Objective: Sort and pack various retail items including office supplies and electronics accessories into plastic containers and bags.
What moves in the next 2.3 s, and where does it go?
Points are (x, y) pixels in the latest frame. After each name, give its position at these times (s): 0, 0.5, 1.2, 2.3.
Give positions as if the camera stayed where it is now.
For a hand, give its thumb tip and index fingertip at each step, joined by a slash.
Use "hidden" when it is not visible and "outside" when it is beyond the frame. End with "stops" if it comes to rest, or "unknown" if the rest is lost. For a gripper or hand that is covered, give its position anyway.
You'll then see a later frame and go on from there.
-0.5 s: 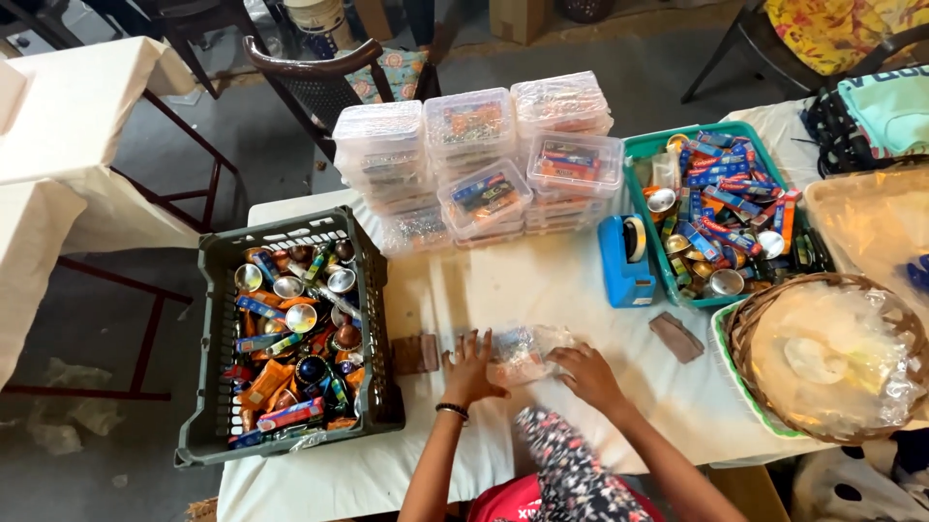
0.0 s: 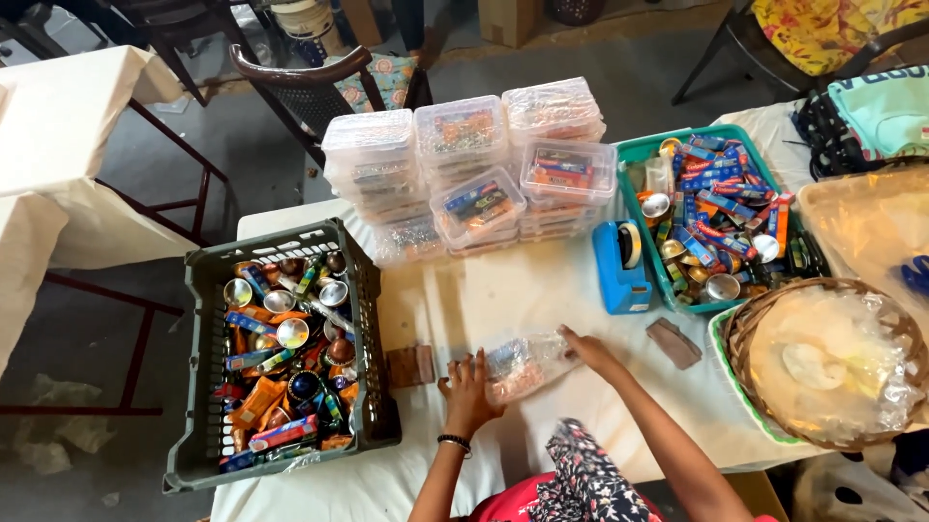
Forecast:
clear plastic container in plastic wrap: (524, 367) (528, 373) (510, 320) (516, 313)
left hand: (504, 410)/(478, 349) (515, 406)/(480, 365) (504, 344)/(484, 315) (523, 333)/(493, 303)
right hand: (564, 332)/(564, 356) (608, 334)/(601, 333) (541, 352)/(544, 307) (534, 345)/(548, 278)

